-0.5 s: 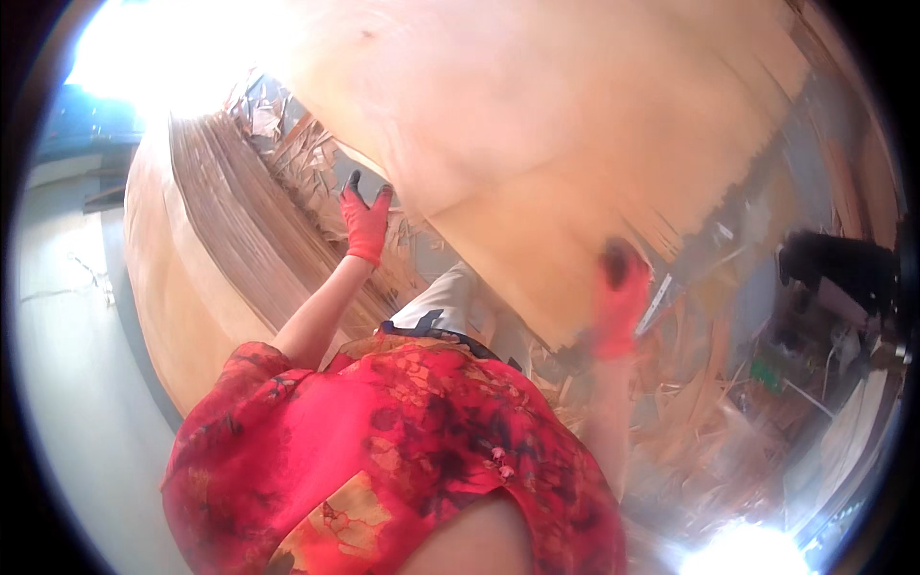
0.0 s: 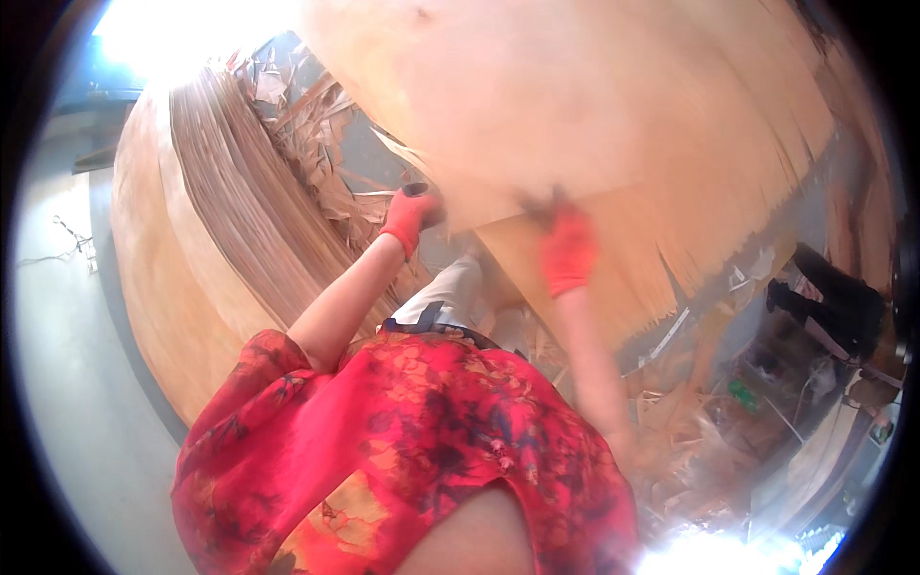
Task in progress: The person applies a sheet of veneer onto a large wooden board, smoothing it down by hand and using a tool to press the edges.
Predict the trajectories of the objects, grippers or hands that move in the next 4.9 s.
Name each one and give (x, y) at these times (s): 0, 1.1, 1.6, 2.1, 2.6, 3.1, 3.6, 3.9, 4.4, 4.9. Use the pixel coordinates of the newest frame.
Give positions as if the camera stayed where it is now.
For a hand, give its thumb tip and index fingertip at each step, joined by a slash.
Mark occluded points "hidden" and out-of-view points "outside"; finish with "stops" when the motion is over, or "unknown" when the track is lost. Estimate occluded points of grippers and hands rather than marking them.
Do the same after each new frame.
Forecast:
thin rectangular veneer piece: (532, 137) (528, 128) (532, 81) (524, 105) (522, 117) (513, 83) (555, 132) (660, 138) (746, 160) (666, 164)
yellow-handled hand tool: (546, 216) hidden (684, 403) (536, 271) (500, 268) (486, 224) (578, 288) (621, 361) (650, 364) (639, 272)
left hand: (435, 195)/(429, 188) (507, 220)/(505, 194) (507, 165)/(503, 154) (501, 198)/(492, 188) (436, 218)/(425, 213) (425, 220)/(400, 190) (476, 156)/(509, 137) (693, 156)/(676, 130) (701, 93)/(696, 76) (555, 217)/(575, 210)
right hand: (555, 226)/(560, 189) (701, 435)/(703, 432) (674, 398)/(685, 389) (521, 280)/(519, 249) (489, 231)/(488, 206) (475, 184)/(476, 162) (557, 269)/(570, 216) (596, 366)/(589, 327) (632, 366)/(651, 313) (641, 243)/(643, 219)

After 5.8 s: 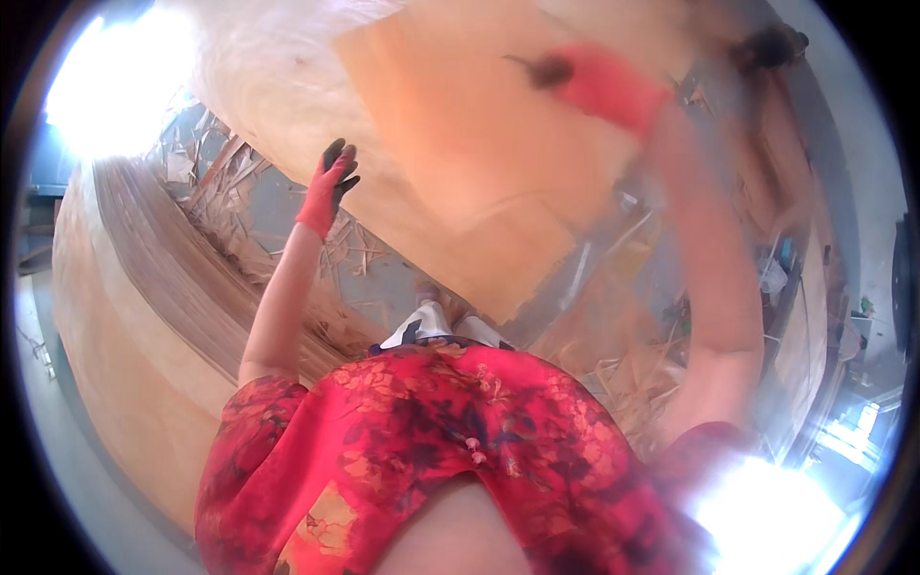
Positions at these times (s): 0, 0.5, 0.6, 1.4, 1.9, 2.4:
thin rectangular veneer piece: (489, 108) (525, 128) (529, 127) (537, 141) (534, 151) (525, 153)
yellow-handled hand tool: (543, 69) (569, 72) (574, 69) (648, 265) (613, 256) (561, 272)
left hand: (342, 153)/(342, 142) (483, 210)/(487, 171) (497, 215)/(498, 178) (540, 183)/(546, 153) stops
right hand: (555, 83)/(541, 79) (587, 74)/(577, 73) (584, 70)/(574, 66) (637, 259)/(638, 250) (605, 254)/(604, 242) (556, 255)/(556, 240)

